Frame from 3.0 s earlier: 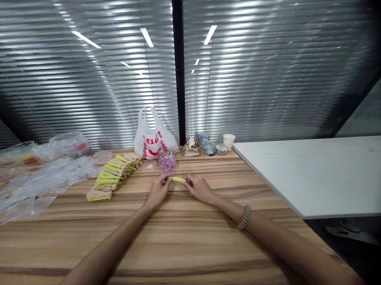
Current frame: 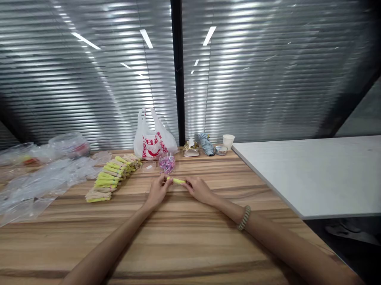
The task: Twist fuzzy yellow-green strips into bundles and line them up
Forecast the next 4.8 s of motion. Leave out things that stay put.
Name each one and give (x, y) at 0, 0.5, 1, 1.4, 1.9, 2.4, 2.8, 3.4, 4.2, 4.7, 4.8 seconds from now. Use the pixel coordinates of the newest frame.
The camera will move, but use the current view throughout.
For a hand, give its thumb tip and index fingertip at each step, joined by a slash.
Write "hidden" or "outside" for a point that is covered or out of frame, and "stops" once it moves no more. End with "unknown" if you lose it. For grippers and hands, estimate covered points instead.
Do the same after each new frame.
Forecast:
fuzzy yellow-green strip bundle: (176, 180) (176, 181) (176, 181) (176, 182) (174, 183) (175, 183) (176, 184) (176, 185) (177, 188) (178, 189) (179, 190)
left hand: (172, 180)/(173, 183) (172, 180)/(172, 184) (173, 179)/(173, 178) (176, 184)/(177, 183) (176, 184)/(174, 187) (174, 181)/(176, 185) (175, 182)/(177, 187) (178, 186)/(176, 189) (180, 186)/(179, 189) (182, 188)/(182, 189) (182, 188)/(182, 189)
right hand: (184, 184)/(185, 186) (183, 185)/(184, 186) (182, 185)/(183, 185) (182, 187)/(179, 185) (181, 191)/(179, 190) (181, 190)/(180, 188) (182, 191)/(181, 192) (180, 193)/(181, 194) (183, 185)/(180, 185) stops

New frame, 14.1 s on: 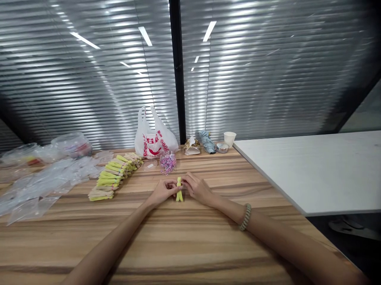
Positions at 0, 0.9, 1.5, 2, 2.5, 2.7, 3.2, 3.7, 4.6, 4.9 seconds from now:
fuzzy yellow-green strip bundle: (179, 189) (180, 190) (175, 184) (117, 162) (114, 164) (115, 165) hidden hidden hidden hidden
left hand: (182, 188)/(182, 189) (183, 188)/(182, 189) (178, 179)/(182, 180) (119, 166)/(125, 160) (117, 170)/(122, 164) (118, 171)/(122, 164) (121, 171)/(123, 164) (123, 169)/(122, 160) (129, 171)/(123, 156) (129, 171)/(123, 156)
right hand: (184, 183)/(181, 183) (184, 183)/(182, 183) (184, 183)/(181, 182) (183, 185)/(180, 182) (183, 186)/(179, 182) (183, 185)/(179, 181) (183, 186)/(178, 181) (183, 184)/(179, 180) (311, 168)/(315, 161) (306, 166)/(304, 160)

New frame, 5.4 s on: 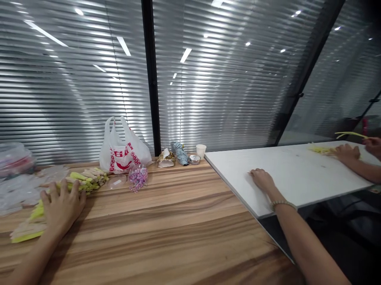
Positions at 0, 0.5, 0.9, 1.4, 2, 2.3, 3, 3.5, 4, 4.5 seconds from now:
fuzzy beige strip bundle: (251, 173) (211, 180) (139, 192) (146, 198) stops
left hand: (85, 192)/(80, 176) (96, 188)/(92, 177) (146, 193)/(143, 186) (146, 198)/(146, 199) (150, 202)/(149, 200) (151, 202)/(148, 199) (149, 200)/(150, 189) (150, 200)/(148, 187) (151, 201)/(148, 188) (152, 203)/(151, 188)
right hand: (252, 173)/(252, 175) (219, 168)/(217, 167) (152, 194)/(150, 192) (155, 193)/(158, 190) (151, 198)/(156, 197) (153, 196)/(156, 194) (152, 197)/(152, 192) (152, 197)/(152, 191) (151, 200)/(153, 194) (151, 200)/(154, 195)

